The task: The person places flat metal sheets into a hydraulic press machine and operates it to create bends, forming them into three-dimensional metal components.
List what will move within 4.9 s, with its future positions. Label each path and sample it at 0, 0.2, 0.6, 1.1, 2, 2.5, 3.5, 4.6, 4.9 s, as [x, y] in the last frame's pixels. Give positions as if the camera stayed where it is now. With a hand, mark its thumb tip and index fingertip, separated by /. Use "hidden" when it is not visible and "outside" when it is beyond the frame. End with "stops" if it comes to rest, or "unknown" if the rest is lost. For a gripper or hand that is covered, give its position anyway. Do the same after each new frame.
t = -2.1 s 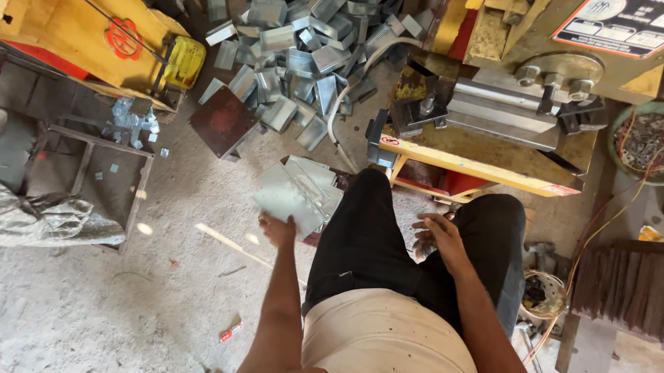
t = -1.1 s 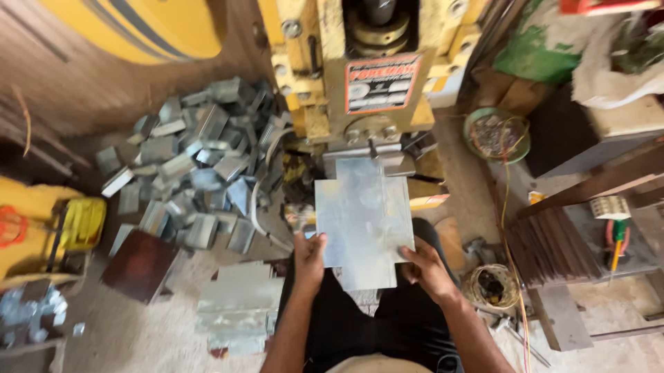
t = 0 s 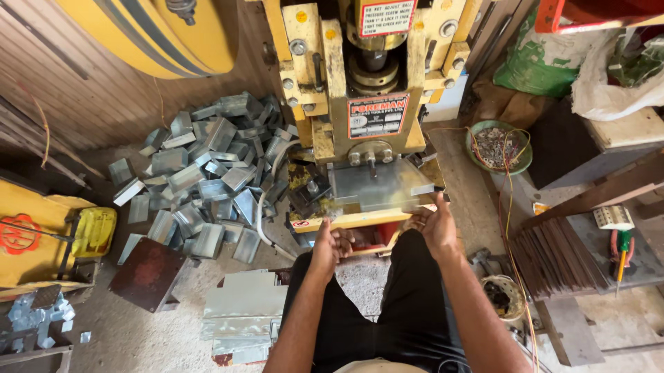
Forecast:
notched galvanized metal sheet: [379, 184] [372, 193] [376, 210] [374, 203] [378, 185] [376, 193] [371, 182] stops
left hand: [322, 218]/[347, 234] [328, 223]/[357, 232] [366, 237]/[369, 222] [347, 230]/[343, 225] [320, 219]/[351, 239] [356, 226]/[359, 226] [367, 201]/[374, 210] [347, 212]/[325, 203] [343, 208]/[327, 200]
right hand: [441, 197]/[420, 197] [420, 184]/[408, 188] [407, 271]/[389, 271] [426, 218]/[407, 222] [439, 189]/[407, 197] [399, 223]/[389, 223] [405, 222]/[391, 226] [391, 206]/[405, 177] [393, 202]/[405, 183]

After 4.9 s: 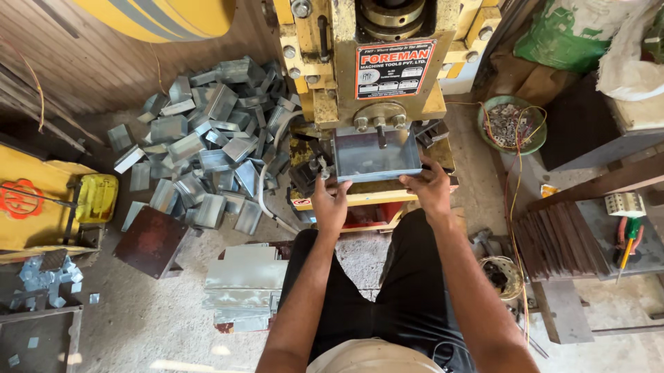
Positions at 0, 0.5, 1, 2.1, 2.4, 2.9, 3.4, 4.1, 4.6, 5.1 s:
notched galvanized metal sheet: [377, 153] [377, 152] [377, 193] [206, 104] stops
notched galvanized metal sheet: [246, 273] [246, 273] [246, 273] [246, 273] [246, 273] [246, 273] [249, 290] [243, 230] [373, 191] [376, 180]
left hand: [349, 182]/[332, 172] [363, 179]/[331, 162] [324, 219]/[326, 229] [289, 263]/[277, 247] [288, 266]/[290, 252] [283, 305]/[279, 281] [247, 313]/[215, 321] [228, 268]/[203, 259] [336, 207]/[335, 207] [338, 195]/[341, 192]
right hand: [401, 177]/[416, 157] [398, 169]/[419, 145] [409, 197]/[418, 190] [354, 256]/[349, 254] [354, 259]/[351, 257] [355, 257]/[351, 256] [353, 258]/[348, 257] [356, 256]/[350, 252] [411, 221]/[404, 214] [416, 203]/[424, 190]

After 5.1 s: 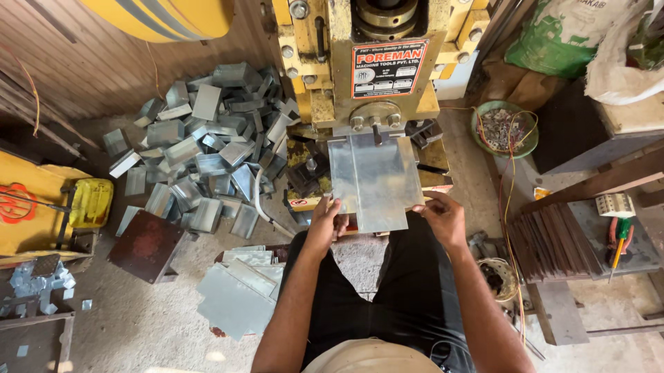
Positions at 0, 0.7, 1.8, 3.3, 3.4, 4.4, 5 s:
notched galvanized metal sheet: [375, 181] [368, 170] [375, 195] [374, 166] [373, 162] [393, 171] [372, 164]
left hand: [337, 197]/[339, 194] [317, 190]/[335, 186] [364, 218]/[362, 205] [330, 190]/[364, 210] [333, 190]/[365, 204] [375, 209]/[353, 194] [346, 188]/[338, 178]
right hand: [415, 204]/[423, 192] [406, 163]/[398, 164] [450, 204]/[444, 201] [423, 157]/[409, 165] [421, 161]/[413, 164] [399, 201]/[395, 197] [382, 193]/[372, 198]

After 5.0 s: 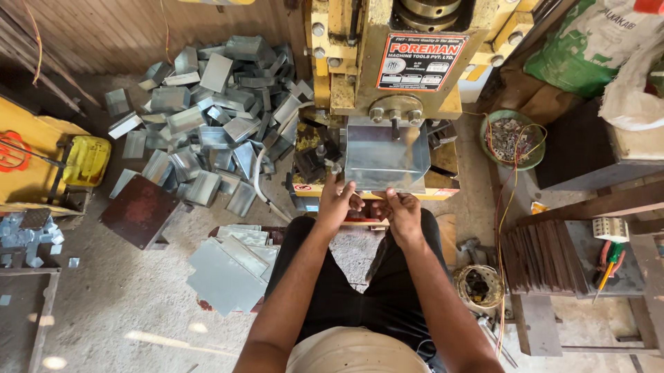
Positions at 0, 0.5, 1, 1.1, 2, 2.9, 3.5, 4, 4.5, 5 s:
notched galvanized metal sheet: [385, 157] [387, 160] [386, 142] [389, 151] [384, 145] [391, 135] [305, 231] [259, 249] [216, 31] hidden
notched galvanized metal sheet: [226, 276] [226, 276] [226, 276] [226, 276] [226, 276] [226, 276] [226, 276] [226, 276] [226, 276] [227, 262]
left hand: [354, 178]/[346, 167] [370, 218]/[372, 221] [392, 154]/[400, 172] [393, 170]/[402, 189] [357, 166]/[345, 157] [365, 167]/[351, 147] [270, 240]/[282, 245] [239, 266]/[242, 283] [204, 149]/[213, 144] [236, 271]/[190, 286]
right hand: [390, 187]/[378, 192] [390, 190]/[384, 193] [430, 191]/[408, 193] [438, 191]/[413, 194] [401, 166]/[421, 146] [416, 160]/[428, 138] [336, 236]/[345, 224] [329, 250]/[323, 248] [352, 238]/[345, 238] [353, 232]/[346, 234]

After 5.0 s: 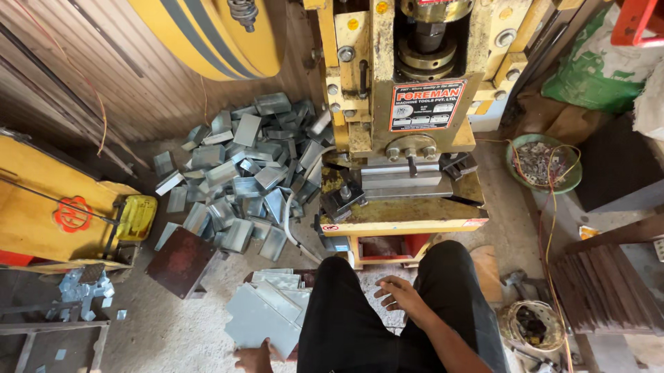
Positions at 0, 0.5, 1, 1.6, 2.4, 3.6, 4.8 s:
notched galvanized metal sheet: [261, 319] [238, 314] [280, 239] [407, 235] [395, 243] [407, 217] [401, 221]
left hand: [270, 329]/[227, 347] [231, 309]/[194, 306] [262, 258]/[252, 266] [365, 251]/[359, 239] [374, 268]/[370, 254] [370, 236]/[374, 233] [381, 244]/[387, 239]
right hand: [383, 282]/[378, 285] [382, 281]/[376, 281] [407, 275]/[397, 273] [444, 256]/[435, 249] [393, 314]/[391, 291] [452, 224]/[445, 224] [481, 243]/[482, 231]

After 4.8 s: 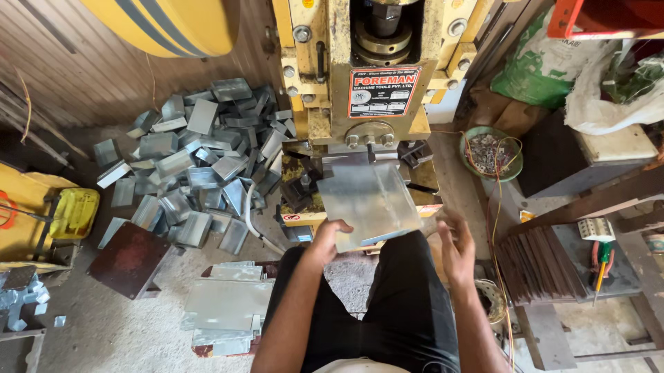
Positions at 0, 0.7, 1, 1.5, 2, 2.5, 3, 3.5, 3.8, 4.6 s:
notched galvanized metal sheet: [368, 202] [374, 189] [374, 187] [393, 177] [379, 185] [369, 182] [370, 185] [372, 171] [405, 227] [370, 175]
left hand: [348, 226]/[354, 221] [330, 213]/[339, 217] [317, 211]/[336, 216] [342, 204]/[357, 208] [357, 224]/[346, 212] [334, 209]/[334, 208] [347, 245]/[354, 247] [380, 184]/[390, 199] [360, 221]/[370, 227] [341, 198]/[331, 187]
right hand: [442, 223]/[444, 213] [440, 198]/[404, 198] [445, 198]/[406, 200] [425, 188]/[417, 186] [378, 226]/[368, 230] [391, 214]/[386, 216] [391, 213]/[386, 215] [423, 227]/[403, 229] [456, 209]/[421, 209] [382, 195]/[404, 171]

